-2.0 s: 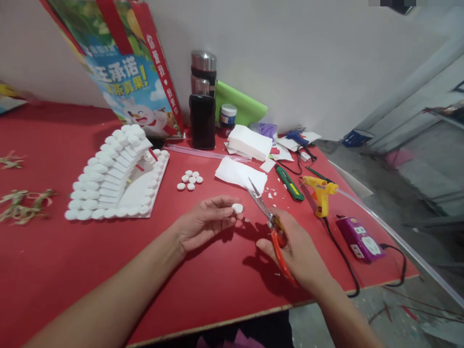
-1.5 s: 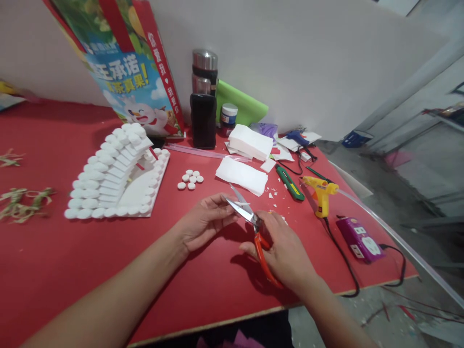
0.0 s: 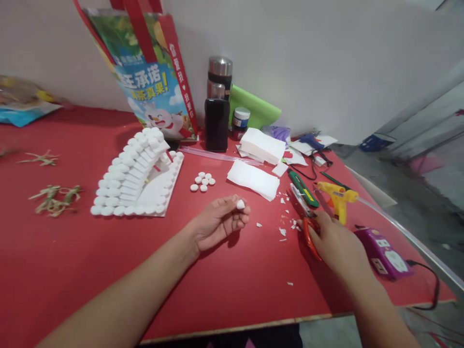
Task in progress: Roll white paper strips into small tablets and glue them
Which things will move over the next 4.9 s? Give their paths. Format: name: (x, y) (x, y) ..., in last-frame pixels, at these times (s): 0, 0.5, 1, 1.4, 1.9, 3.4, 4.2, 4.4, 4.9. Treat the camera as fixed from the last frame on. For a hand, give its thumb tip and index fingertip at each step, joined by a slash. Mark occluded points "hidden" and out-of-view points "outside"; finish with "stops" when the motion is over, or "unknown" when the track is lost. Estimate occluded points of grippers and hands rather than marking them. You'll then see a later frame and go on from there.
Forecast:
red and yellow handled scissors: (307, 216) (315, 213) (315, 213) (315, 213) (315, 213) (315, 213) (308, 216) (312, 223) (278, 226)
left hand: (244, 198)/(240, 206) (244, 197)/(247, 196) (246, 199)/(243, 201) (245, 204)/(250, 199) (245, 206)/(248, 204) (249, 201)/(243, 201) (245, 202)/(243, 197) (248, 203)/(244, 196) (251, 208)/(243, 201)
right hand: (305, 221)/(313, 217) (262, 201)/(258, 208) (242, 201)/(243, 203) (245, 200)/(242, 203) (241, 200)/(244, 207) (281, 196)/(281, 204) (317, 235)/(312, 215) (307, 236)/(305, 218) (271, 239)/(274, 219)

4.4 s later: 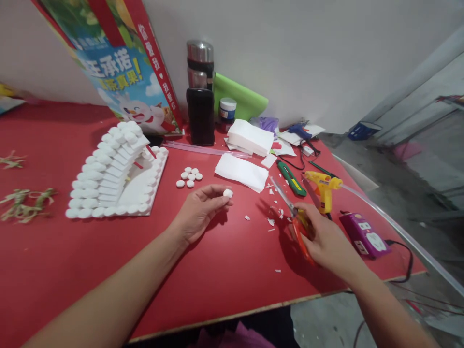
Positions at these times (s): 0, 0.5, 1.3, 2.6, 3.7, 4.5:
red and yellow handled scissors: (297, 214) (262, 219) (259, 220) (298, 211) (298, 210) (254, 213)
right hand: (293, 226)/(291, 209) (258, 231)/(261, 212) (251, 231)/(257, 217) (298, 217)/(303, 211) (304, 223)/(297, 207) (244, 231)/(253, 204)

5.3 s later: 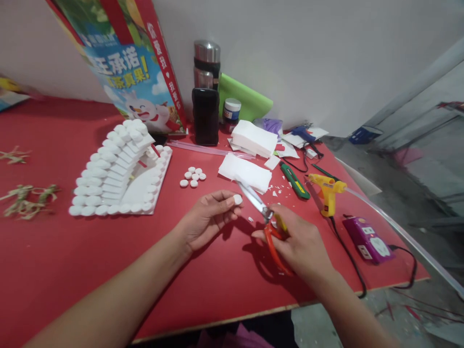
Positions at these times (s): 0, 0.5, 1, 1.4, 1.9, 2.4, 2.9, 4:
red and yellow handled scissors: (269, 217) (304, 210) stops
small white paper tablet: (237, 199) (234, 196) (234, 197) (238, 201) (216, 190) (191, 191) (187, 180) hidden
left hand: (239, 202)/(237, 201) (236, 200)/(231, 193) (233, 202)/(235, 192) (236, 205)/(240, 196) (219, 192)/(223, 191) (189, 190)/(192, 193) (198, 179)/(198, 180) (208, 181)/(216, 181)
right hand: (263, 227)/(269, 212) (307, 219)/(309, 212) (237, 193)/(236, 206) (240, 198)/(240, 207) (251, 180)/(241, 191) (257, 177)/(248, 187) (230, 261)/(229, 215) (262, 192)/(272, 197)

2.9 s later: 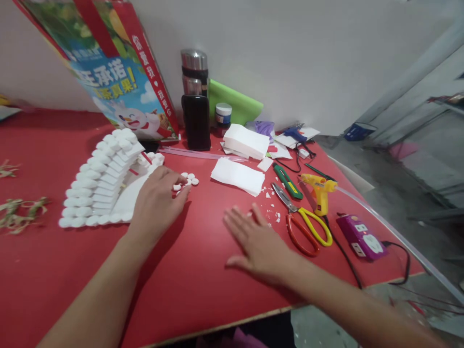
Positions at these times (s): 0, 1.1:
left hand: (187, 186)/(188, 187) (197, 188)/(204, 187)
right hand: (223, 267)/(221, 220) (253, 195)/(264, 199)

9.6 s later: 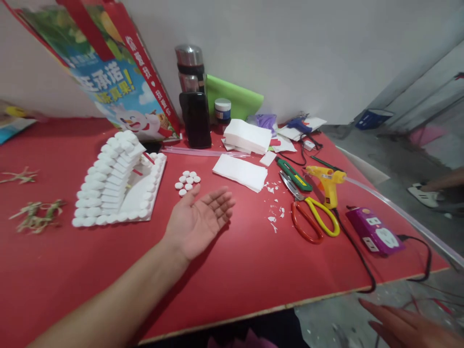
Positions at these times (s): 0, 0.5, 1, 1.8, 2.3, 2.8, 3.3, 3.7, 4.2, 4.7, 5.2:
white tissue paper sheet: (240, 172) (240, 172) (240, 172) (233, 169) (233, 169) (228, 199) (234, 213) (244, 209) (242, 213) (245, 216) (248, 219)
left hand: (202, 189)/(223, 190) (203, 182)/(225, 197) (205, 185)/(207, 220) (215, 187)/(227, 210) (215, 191)/(221, 196) (213, 189)/(212, 180) (216, 192)/(219, 188) (213, 192)/(217, 190) (209, 194)/(210, 195) (205, 196)/(220, 191) (226, 200)/(227, 213)

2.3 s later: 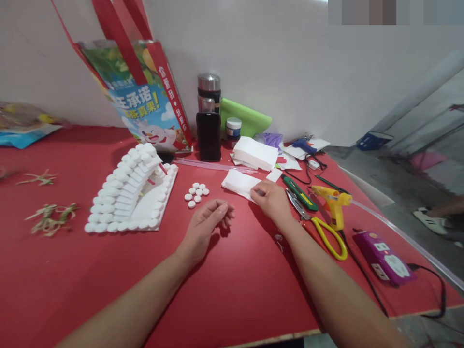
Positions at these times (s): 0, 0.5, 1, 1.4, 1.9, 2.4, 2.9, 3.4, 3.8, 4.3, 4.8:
white tissue paper sheet: (242, 184) (239, 214) (244, 228) (254, 225) (252, 229) (255, 232) (258, 236) (255, 226) (257, 225) (259, 228) (254, 229)
left hand: (229, 205)/(233, 211) (226, 203)/(224, 194) (229, 206)/(230, 202) (226, 207)/(229, 204) (222, 208)/(222, 209) (219, 210)/(232, 206) (238, 215)/(238, 228) (236, 215)/(236, 213) (229, 216)/(236, 215) (238, 214)/(237, 222) (236, 213)/(235, 217)
right hand: (254, 191)/(254, 198) (249, 200)/(251, 205) (240, 214)/(234, 202) (248, 205)/(242, 200) (247, 210)/(236, 194) (252, 212)/(245, 213) (251, 211)/(240, 203) (247, 216)/(242, 209) (254, 216)/(248, 213) (262, 215)/(258, 215) (245, 223)/(236, 216)

